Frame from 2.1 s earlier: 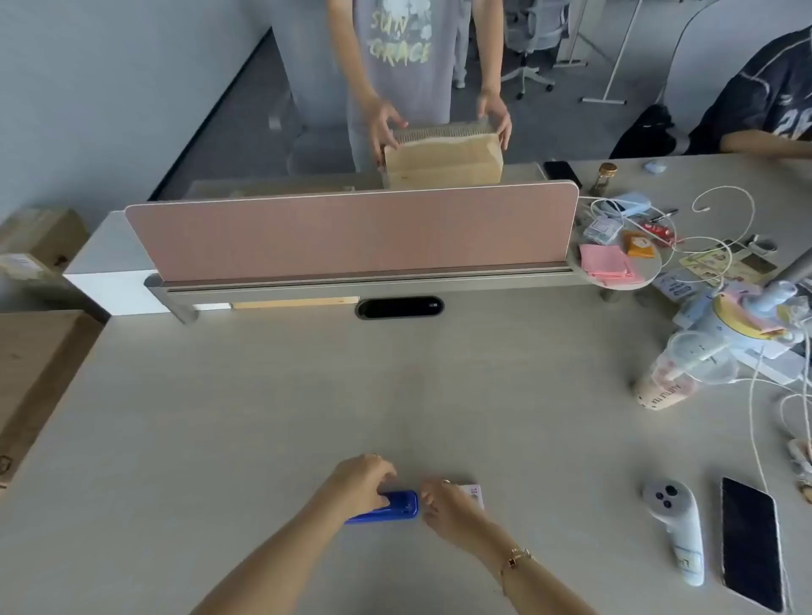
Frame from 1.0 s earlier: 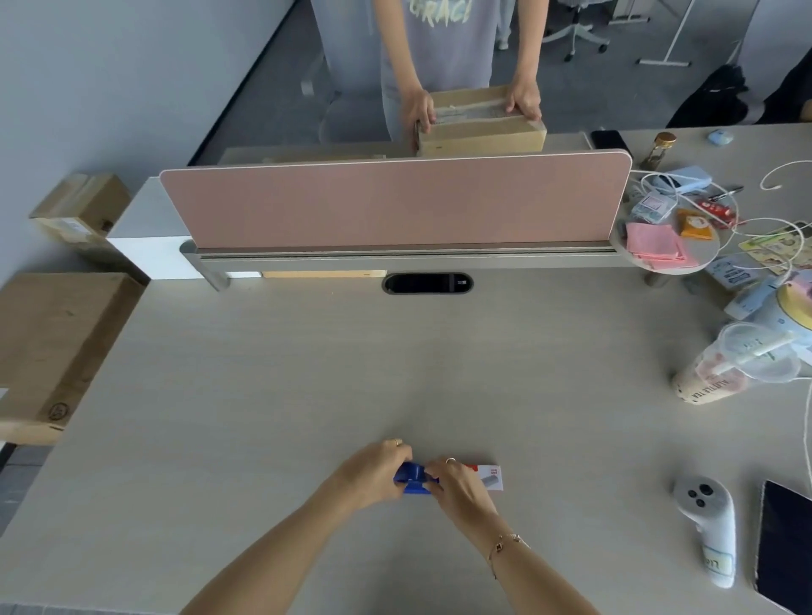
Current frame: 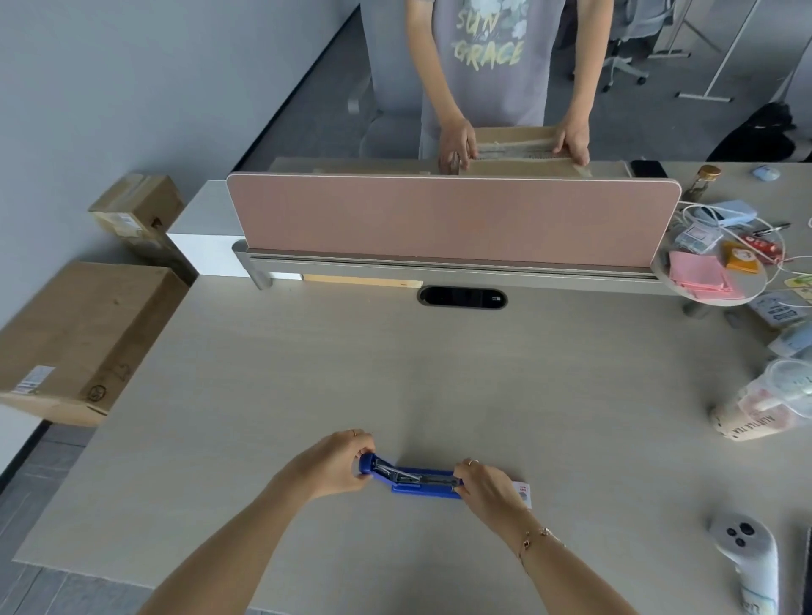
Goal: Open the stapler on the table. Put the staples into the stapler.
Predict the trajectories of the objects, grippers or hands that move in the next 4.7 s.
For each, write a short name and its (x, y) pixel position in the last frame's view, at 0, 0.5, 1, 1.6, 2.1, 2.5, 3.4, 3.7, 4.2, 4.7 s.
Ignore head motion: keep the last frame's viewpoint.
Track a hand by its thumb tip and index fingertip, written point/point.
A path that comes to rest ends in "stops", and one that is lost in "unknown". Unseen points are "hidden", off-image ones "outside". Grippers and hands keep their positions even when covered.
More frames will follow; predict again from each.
left hand: (365, 471)/(367, 461) (343, 470)/(344, 466) (327, 516)/(337, 490) (397, 480)/(396, 452) (469, 494)/(467, 464) (490, 506)/(483, 476) (482, 516)/(473, 491) (480, 517)/(469, 494) (487, 499)/(476, 480) (465, 517)/(462, 494)
right hand: (459, 479)/(460, 476) (464, 481)/(466, 487) (458, 481)/(463, 482) (490, 484)/(486, 470) (516, 500)/(518, 470) (522, 519)/(524, 486) (524, 504)/(525, 475) (526, 503)/(527, 477) (529, 503)/(528, 480) (531, 529)/(533, 502)

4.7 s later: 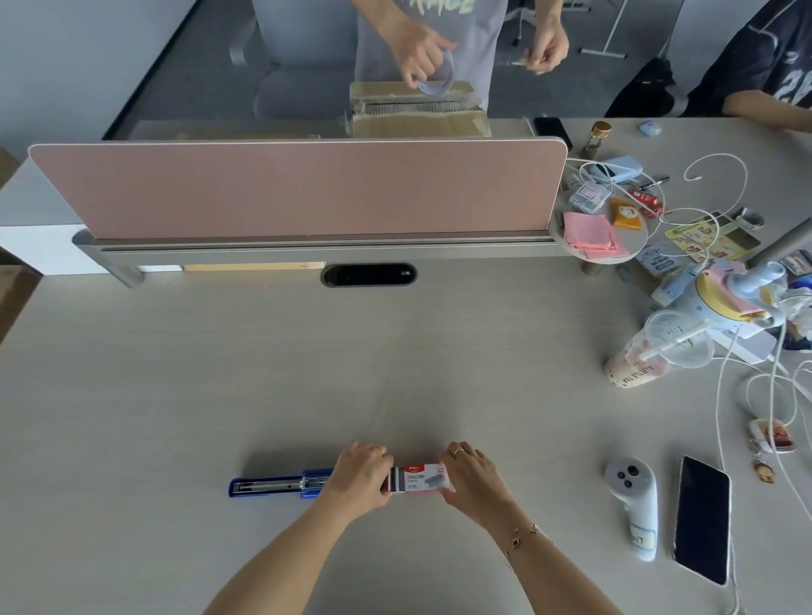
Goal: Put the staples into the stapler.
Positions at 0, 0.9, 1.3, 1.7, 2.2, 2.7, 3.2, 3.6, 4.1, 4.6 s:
strip of metal staples: hidden hidden hidden hidden (401, 478) (398, 470) (386, 462) (365, 459) (352, 468) (352, 471)
left hand: (381, 510)/(375, 488) (405, 482)/(398, 463) (405, 475)/(395, 463) (406, 462)/(390, 462) (398, 471)/(390, 473) (396, 469)/(391, 480) (382, 464)/(368, 466) (367, 451)/(358, 464) (352, 470)/(352, 457) (343, 499)/(333, 487)
right hand: (447, 507)/(448, 481) (453, 493)/(453, 470) (451, 484)/(451, 462) (449, 481)/(450, 458) (451, 486)/(452, 464) (437, 484)/(439, 454) (389, 476)/(391, 466) (376, 458)/(372, 463) (360, 470)/(356, 483) (363, 470)/(364, 467)

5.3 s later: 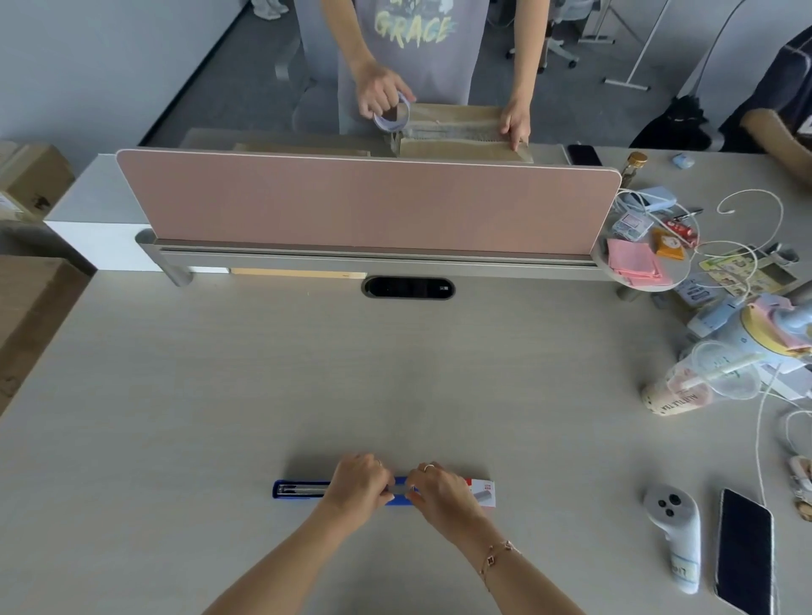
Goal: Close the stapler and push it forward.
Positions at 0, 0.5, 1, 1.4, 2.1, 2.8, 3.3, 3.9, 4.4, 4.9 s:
blue stapler: (358, 491) (364, 492) (352, 491) (354, 493) (390, 494) (396, 493) (393, 492) (382, 491) (388, 469) (419, 358)
left hand: (375, 527)/(371, 510) (353, 540)/(353, 506) (282, 511)/(290, 493) (285, 492)/(292, 484) (373, 492)/(377, 477) (371, 494)/(376, 483) (374, 490)/(376, 471) (348, 493)/(357, 482) (356, 471)/(360, 468) (388, 360)/(393, 358)
right hand: (416, 482)/(417, 485) (419, 486)/(420, 483) (416, 490)/(412, 477) (415, 485)/(413, 479) (431, 498)/(416, 485) (418, 492)/(416, 473) (423, 484)/(418, 474) (416, 502)/(416, 482) (426, 477)/(421, 462) (450, 366)/(444, 355)

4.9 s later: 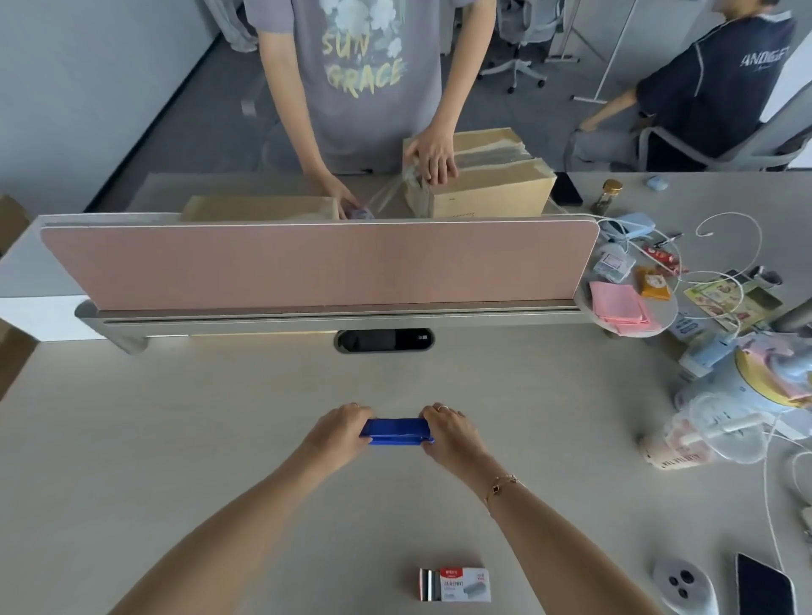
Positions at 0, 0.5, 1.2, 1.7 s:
blue stapler: (396, 431) (394, 379) (396, 358) (393, 359)
left hand: (363, 433)/(369, 430) (368, 383)/(369, 380) (373, 360)/(376, 351) (369, 360)/(372, 353)
right hand: (432, 435)/(425, 422) (425, 380)/(420, 371) (421, 362)/(417, 348) (419, 359)/(417, 346)

